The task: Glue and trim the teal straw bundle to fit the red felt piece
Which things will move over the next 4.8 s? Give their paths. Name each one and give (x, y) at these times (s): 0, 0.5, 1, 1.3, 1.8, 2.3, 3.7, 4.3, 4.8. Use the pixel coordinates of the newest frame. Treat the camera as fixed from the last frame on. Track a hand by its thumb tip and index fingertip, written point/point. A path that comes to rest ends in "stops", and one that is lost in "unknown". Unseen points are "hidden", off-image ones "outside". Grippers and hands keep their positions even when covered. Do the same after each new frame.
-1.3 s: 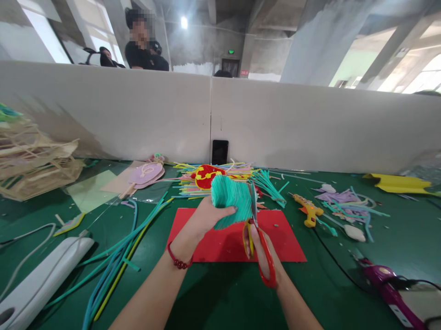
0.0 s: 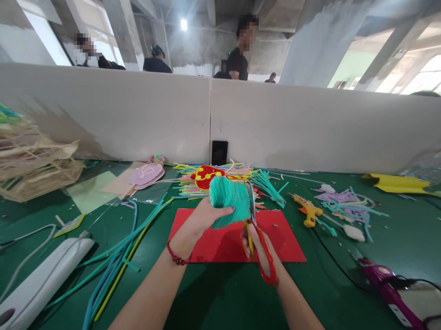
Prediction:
teal pipe cleaner sheet: (230, 200) (232, 201) (235, 203) (235, 204) (235, 204) (234, 204) (219, 225) stops
red and yellow scissors: (254, 226) (255, 225) (258, 226) (258, 225) (257, 224) (256, 225) (268, 224) (268, 224) (262, 225)
left hand: (236, 209)/(233, 203) (238, 210)/(235, 204) (241, 213)/(238, 204) (241, 213)/(239, 204) (240, 212)/(237, 204) (240, 213)/(237, 207) (217, 208)/(220, 196) (228, 244)/(228, 242) (218, 227)/(222, 225)
right hand: (248, 222)/(242, 237) (250, 222)/(241, 236) (252, 221)/(245, 238) (253, 221)/(248, 238) (251, 221)/(249, 239) (247, 221)/(251, 241) (262, 215)/(257, 232) (260, 215)/(256, 233) (253, 218)/(254, 231)

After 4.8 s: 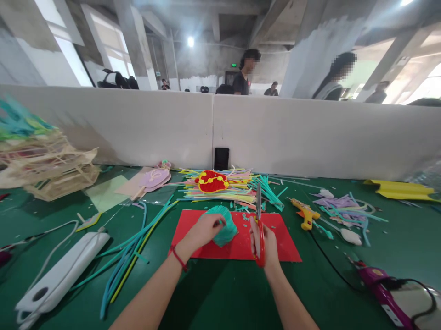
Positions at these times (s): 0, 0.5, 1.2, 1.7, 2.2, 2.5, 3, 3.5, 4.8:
teal pipe cleaner sheet: (221, 225) (219, 226) (221, 228) (216, 228) (213, 234) (214, 230) (215, 230) (214, 208) (219, 211)
red and yellow scissors: (259, 225) (252, 219) (243, 221) (249, 222) (255, 236) (256, 235) (257, 238) (249, 238) (249, 238)
left hand: (219, 226)/(223, 225) (204, 224)/(201, 220) (208, 219)/(207, 217) (210, 222)/(210, 214) (205, 230)/(207, 226) (210, 225)/(211, 221) (209, 224)/(208, 220) (205, 199)/(209, 198) (209, 203)/(215, 201)
right hand: (251, 218)/(252, 230) (247, 226)/(249, 231) (243, 232)/(241, 230) (255, 233)/(254, 224) (261, 247)/(258, 232) (263, 249)/(258, 233) (263, 250)/(256, 236) (252, 231)/(252, 234) (219, 174)/(226, 174)

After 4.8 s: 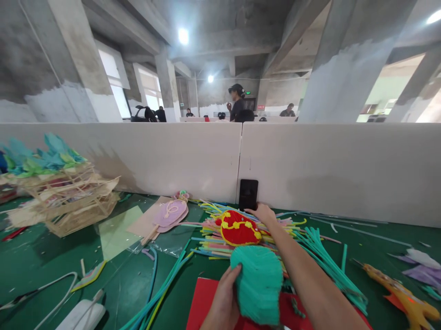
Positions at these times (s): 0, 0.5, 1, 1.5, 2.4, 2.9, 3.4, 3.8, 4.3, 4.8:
teal pipe cleaner sheet: (258, 281) (258, 281) (258, 279) (257, 279) (251, 269) (245, 266) (242, 265) (250, 244) (262, 265) (252, 260)
red and yellow scissors: (303, 327) (303, 327) (303, 327) (303, 327) (303, 327) outside (340, 329) (321, 318) (305, 320) (292, 329)
left hand: (241, 263)/(247, 256) (241, 263)/(247, 256) (241, 262)/(246, 256) (242, 262)/(245, 255) (241, 263)/(242, 251) (232, 258)/(235, 248) (234, 260)/(236, 250) (241, 240)/(246, 232) (273, 274)/(260, 250) (272, 272)/(254, 249)
right hand: (246, 209)/(254, 208) (245, 209)/(253, 207) (264, 225)/(261, 213) (272, 254)/(257, 236) outside outside unknown

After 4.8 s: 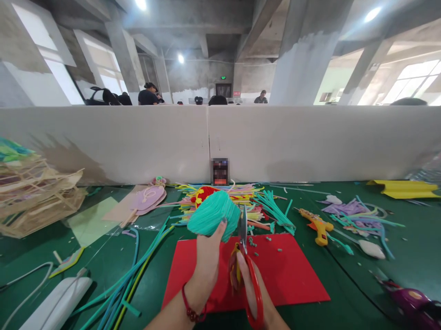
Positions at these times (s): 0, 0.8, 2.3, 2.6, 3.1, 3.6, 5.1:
teal pipe cleaner sheet: (214, 215) (219, 222) (218, 226) (218, 227) (218, 227) (215, 218) (219, 214)
left hand: (227, 219)/(217, 209) (233, 228)/(221, 219) (236, 233)/(223, 222) (236, 233)/(224, 223) (233, 232)/(222, 223) (226, 220)/(219, 211) (230, 219)/(227, 210)

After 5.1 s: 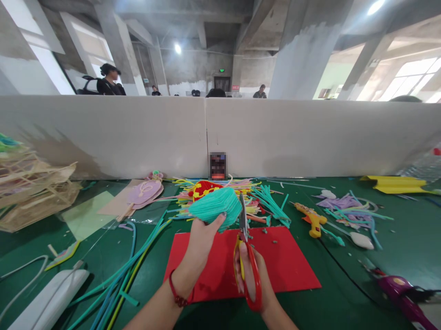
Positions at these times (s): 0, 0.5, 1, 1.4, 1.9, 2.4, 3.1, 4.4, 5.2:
teal pipe cleaner sheet: (216, 207) (221, 205) (234, 216) (225, 250) (214, 256) (207, 244) (202, 232) (206, 230) (207, 231)
red and yellow scissors: (245, 245) (255, 237) (266, 234) (268, 232) (256, 234) (247, 241) (235, 249) stops
left hand: (227, 212)/(224, 203) (232, 217)/(229, 205) (207, 198)/(226, 204) (226, 229)/(233, 222) (223, 244)/(223, 241) (211, 217)/(209, 221) (202, 205)/(201, 213) (207, 206)/(207, 209) (208, 207)/(207, 211)
right hand: (240, 241)/(235, 260) (240, 237)/(239, 251) (244, 234)/(248, 236) (243, 235)/(249, 233) (234, 243)/(239, 240) (246, 241)/(231, 248) (235, 253)/(225, 265) (230, 251)/(230, 262) (234, 251)/(228, 265)

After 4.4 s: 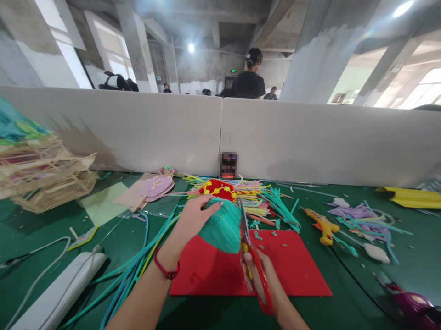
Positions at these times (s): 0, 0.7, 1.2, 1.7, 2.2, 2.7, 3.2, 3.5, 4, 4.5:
teal pipe cleaner sheet: (220, 225) (222, 226) (223, 227) (224, 228) (225, 229) (204, 234) (202, 236) (203, 238) (230, 259) (271, 225)
red and yellow scissors: (247, 246) (248, 246) (249, 246) (250, 245) (253, 244) (244, 249) (243, 250) (244, 251) (259, 241) (308, 240)
left hand: (222, 202)/(221, 206) (224, 203)/(221, 208) (224, 204)/(223, 209) (225, 205)/(225, 209) (226, 205)/(225, 210) (212, 209)/(211, 213) (213, 211)/(213, 213) (213, 213)/(214, 216) (238, 221)/(239, 218) (273, 275)/(274, 253)
right hand: (243, 248)/(240, 259) (248, 249)/(239, 262) (248, 248)/(240, 264) (247, 247)/(240, 264) (247, 245)/(246, 262) (240, 255)/(243, 266) (237, 261)/(244, 270) (235, 260)/(242, 266) (243, 245)/(251, 253) (281, 229)/(288, 243)

